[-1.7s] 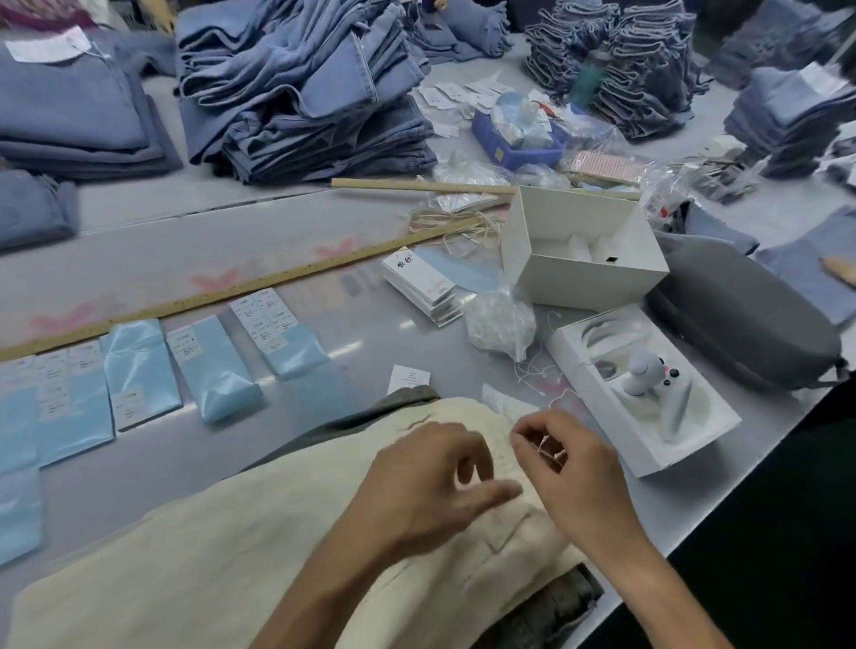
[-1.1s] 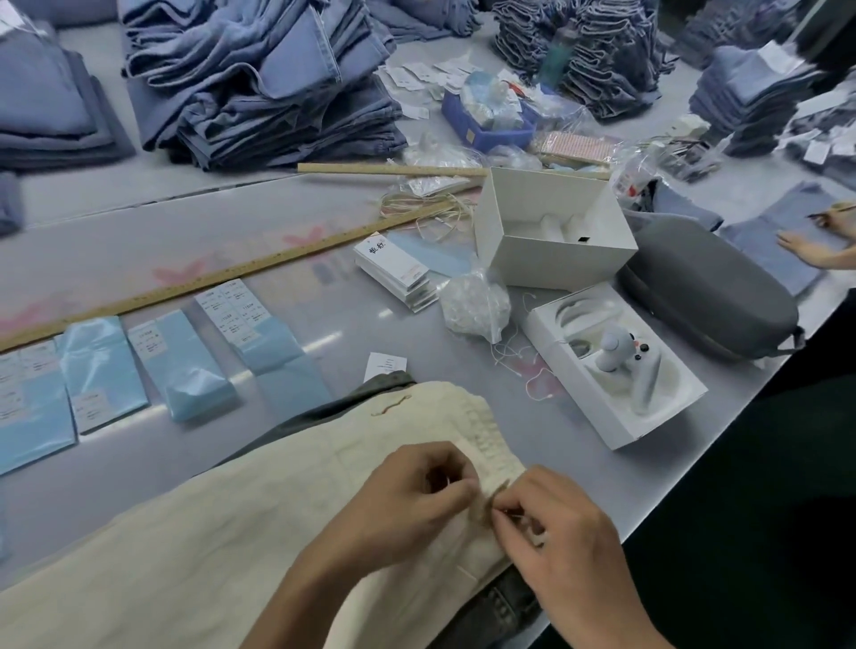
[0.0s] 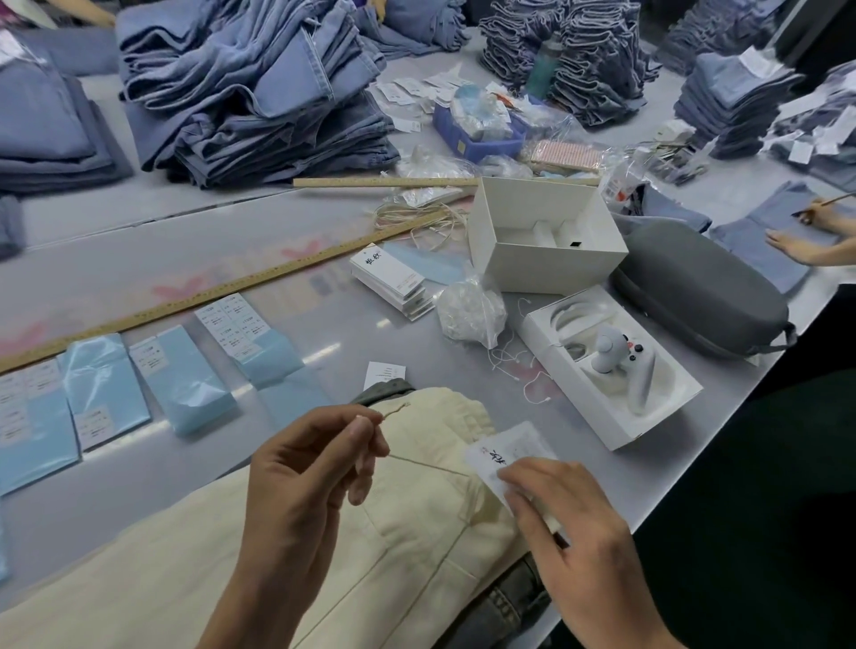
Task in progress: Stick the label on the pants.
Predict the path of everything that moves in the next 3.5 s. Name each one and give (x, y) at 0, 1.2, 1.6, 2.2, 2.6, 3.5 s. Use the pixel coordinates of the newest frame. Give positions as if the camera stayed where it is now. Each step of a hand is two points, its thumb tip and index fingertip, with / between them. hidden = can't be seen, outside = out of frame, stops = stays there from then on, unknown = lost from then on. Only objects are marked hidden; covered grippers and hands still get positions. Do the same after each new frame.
white hang tag with string: (512, 460) (530, 432) (532, 430) (526, 429) (522, 432) hidden
left hand: (371, 436)/(379, 427) (472, 465)/(471, 479) (472, 474)/(468, 488) (468, 477)/(460, 494) (481, 475)/(463, 474) (311, 452)/(305, 432)
right hand: (512, 490)/(504, 472) (498, 468)/(482, 459) (491, 467)/(481, 452) (483, 474)/(472, 462) (478, 475)/(466, 468) (362, 435)/(333, 415)

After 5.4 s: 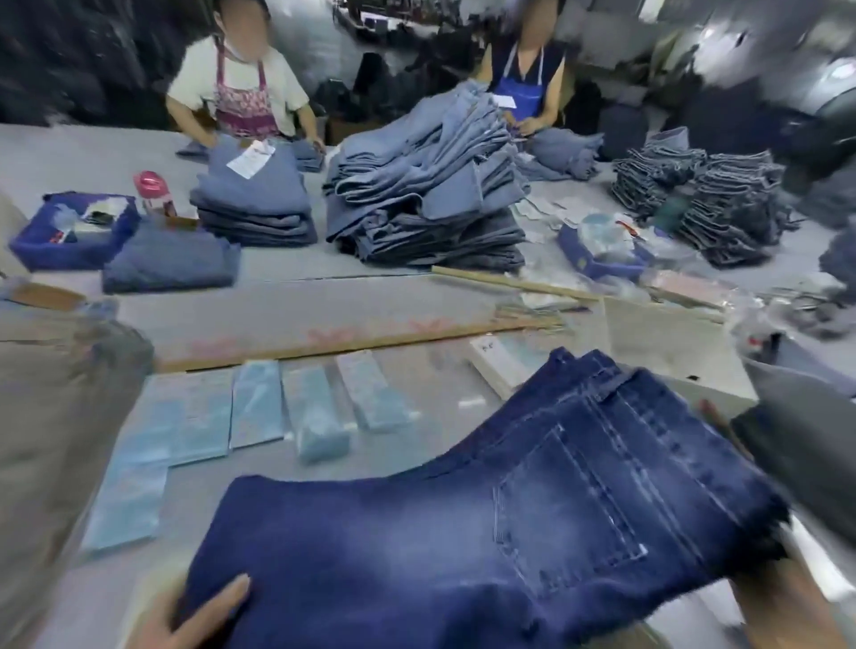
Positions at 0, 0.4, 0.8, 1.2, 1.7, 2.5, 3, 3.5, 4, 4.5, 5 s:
dark blue folded jeans: hidden (464, 574) (423, 598) (462, 607) (462, 607) (409, 581) (414, 586) (408, 590) (420, 599) (417, 596) (420, 591)

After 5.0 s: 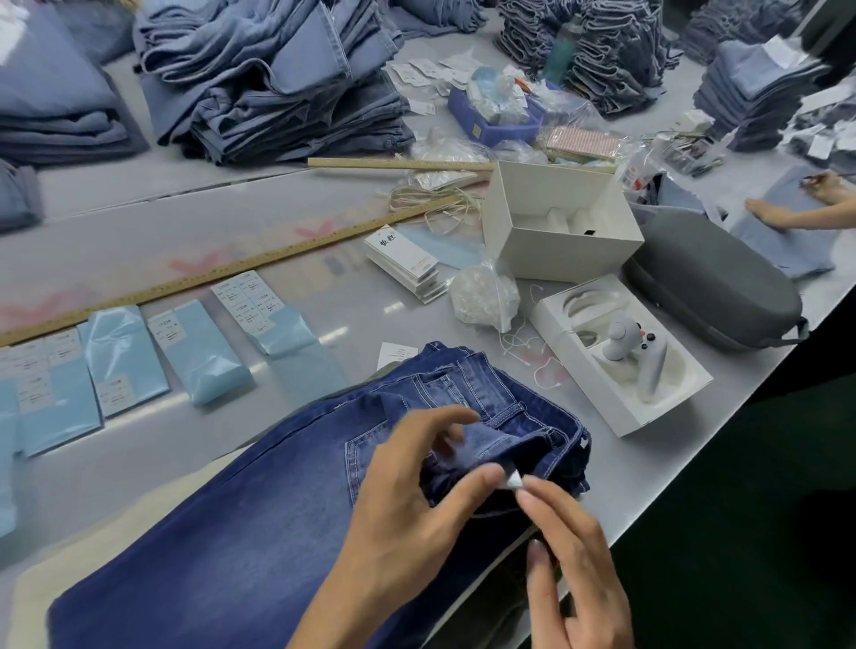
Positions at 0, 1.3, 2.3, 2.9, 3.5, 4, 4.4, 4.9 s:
dark blue folded jeans: (314, 506) (383, 452) stops
small white sticker label: (167, 329) (167, 329) (167, 329) (167, 329) (167, 329) (167, 329) (143, 327) (108, 325)
left hand: (500, 468)/(483, 419) (287, 474)/(297, 454) (74, 446)/(55, 438) (198, 334)/(174, 305) (182, 340)/(162, 316) (187, 354)/(170, 339) (186, 337)/(179, 335) (191, 332)/(183, 336)
right hand: (533, 542)/(519, 491) (272, 425)/(253, 418) (126, 378)/(111, 379) (205, 324)/(193, 299) (201, 335)/(189, 307) (200, 341)/(195, 323) (202, 339)/(199, 335) (203, 341)/(200, 338)

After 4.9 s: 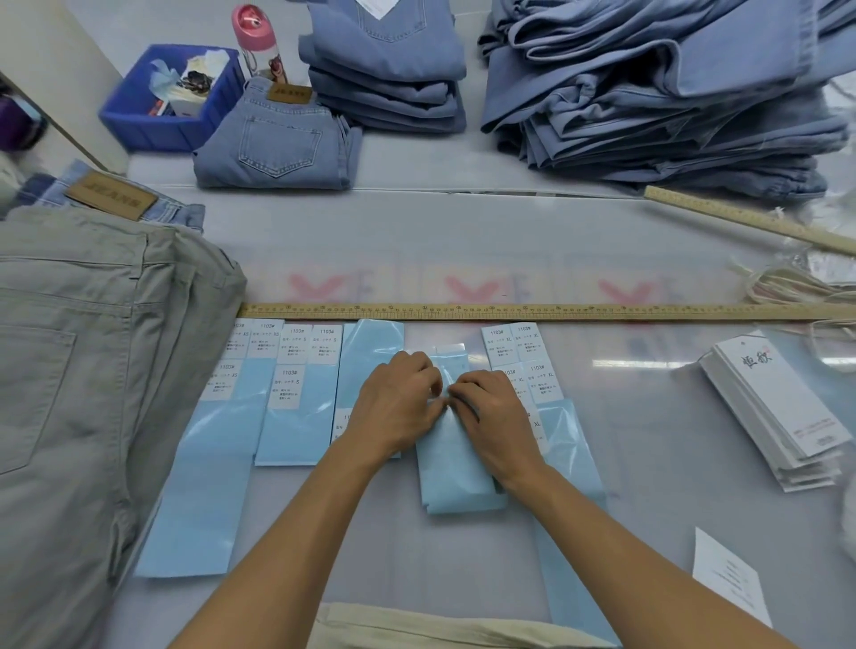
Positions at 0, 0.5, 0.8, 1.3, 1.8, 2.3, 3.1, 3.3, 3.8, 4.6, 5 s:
small white sticker label: (380, 361) (350, 351) (464, 387) (803, 560) outside outside outside outside outside hidden hidden
white hang tag with black characters: (781, 393) (781, 393) (781, 393) (781, 393) (781, 393) (791, 386) (831, 376) (833, 364) outside hidden outside
left hand: (450, 389)/(438, 386) (361, 329)/(368, 339) (444, 391)/(439, 393) (770, 619)/(785, 612) outside/(843, 497) (840, 468)/(823, 410) (841, 370)/(828, 379) (850, 370)/(849, 368) outside unknown
right hand: (456, 402)/(455, 396) (457, 393)/(450, 377) (473, 359)/(466, 378) (791, 563)/(766, 558) outside outside outside outside outside unknown

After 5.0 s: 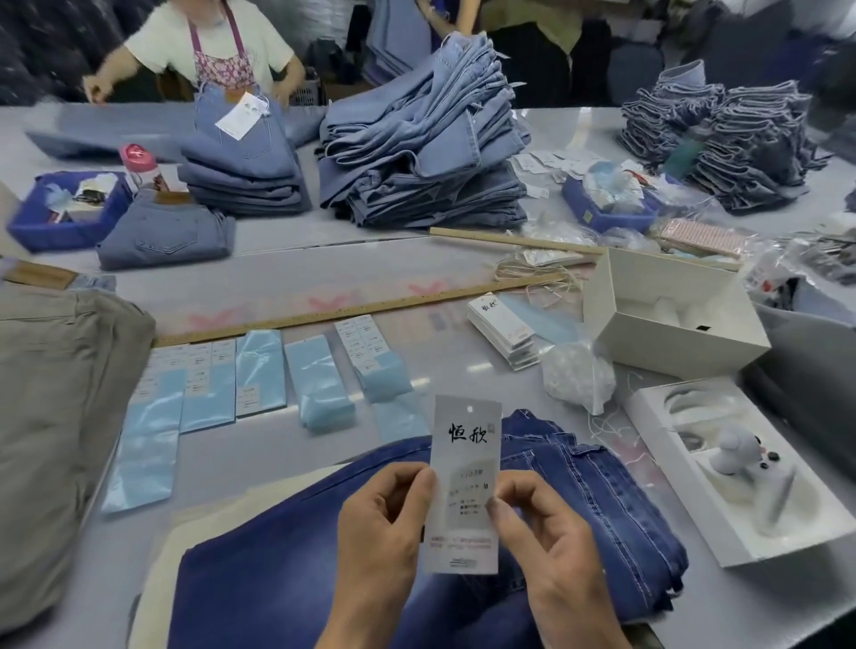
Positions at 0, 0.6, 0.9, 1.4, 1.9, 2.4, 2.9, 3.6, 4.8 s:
small white sticker label: (471, 494) (469, 481) (458, 492) (439, 516) (491, 494) (509, 491) (511, 490) (507, 493) (499, 482)
white hang tag with black characters: (464, 486) (468, 477) (457, 486) (440, 524) (489, 497) (509, 491) (512, 488) (510, 497) (500, 481)
white tag string: (635, 469) (635, 469) (635, 469) (635, 469) (635, 469) (635, 480) (635, 491) (637, 441) (480, 418)
left hand: (430, 474)/(441, 482) (435, 483)/(442, 482) (455, 497)/(449, 474) (430, 473)/(440, 471) (485, 449)/(483, 417) (499, 423)/(509, 424) (507, 424)/(514, 427) (496, 426)/(507, 438) (472, 433)/(472, 416)
right hand: (491, 511)/(491, 512) (482, 490)/(486, 500) (472, 498)/(484, 493) (452, 538)/(453, 515) (673, 437)/(663, 431) (640, 451)/(640, 463) (650, 491)/(648, 495) (646, 449)/(641, 443) (484, 422)/(485, 408)

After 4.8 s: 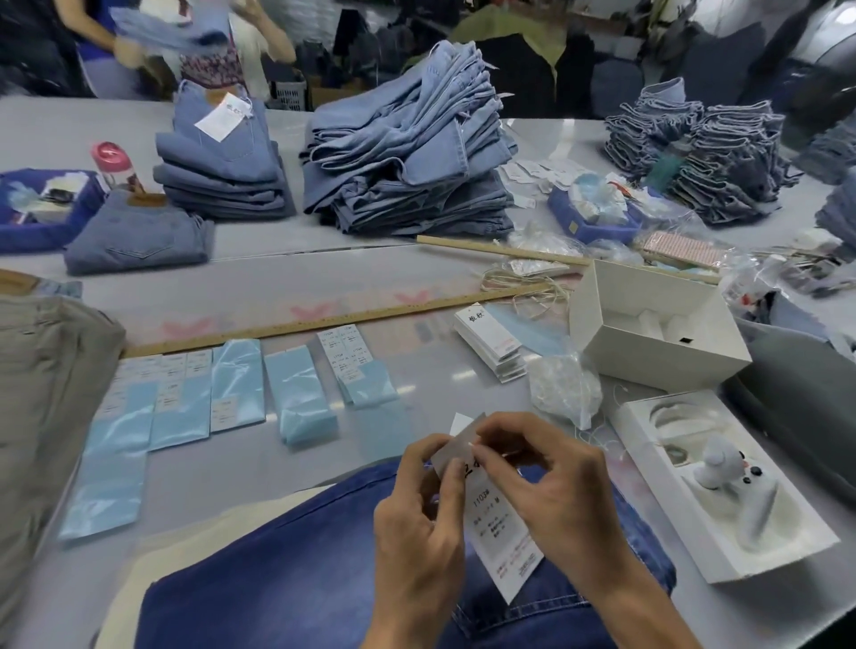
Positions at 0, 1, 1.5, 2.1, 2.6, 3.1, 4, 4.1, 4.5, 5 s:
dark blue folded jeans: (381, 569) (381, 569) (381, 569) (381, 569) (440, 549) (457, 540) stops
white hang tag with black characters: (491, 511) (485, 486) (493, 456) (590, 488) (658, 511) hidden hidden hidden hidden (606, 462)
white tag string: (471, 446) (458, 453) (475, 428) (514, 476) (651, 504) hidden hidden hidden hidden (563, 428)
left hand: (462, 461)/(462, 442) (460, 459)/(458, 462) (460, 452)/(453, 457) (517, 482)/(510, 483) (590, 462)/(567, 457) (585, 435)/(583, 446) (567, 449)/(567, 435) (569, 447)/(566, 435) (575, 443)/(573, 426) (548, 412)/(526, 390)
right hand: (474, 449)/(476, 434) (474, 461)/(474, 445) (494, 450)/(499, 430) (527, 482)/(526, 468) (624, 489)/(627, 490) (595, 453)/(593, 458) (578, 452)/(577, 454) (581, 453)/(582, 454) (583, 454)/(581, 450) (612, 483)/(615, 456)

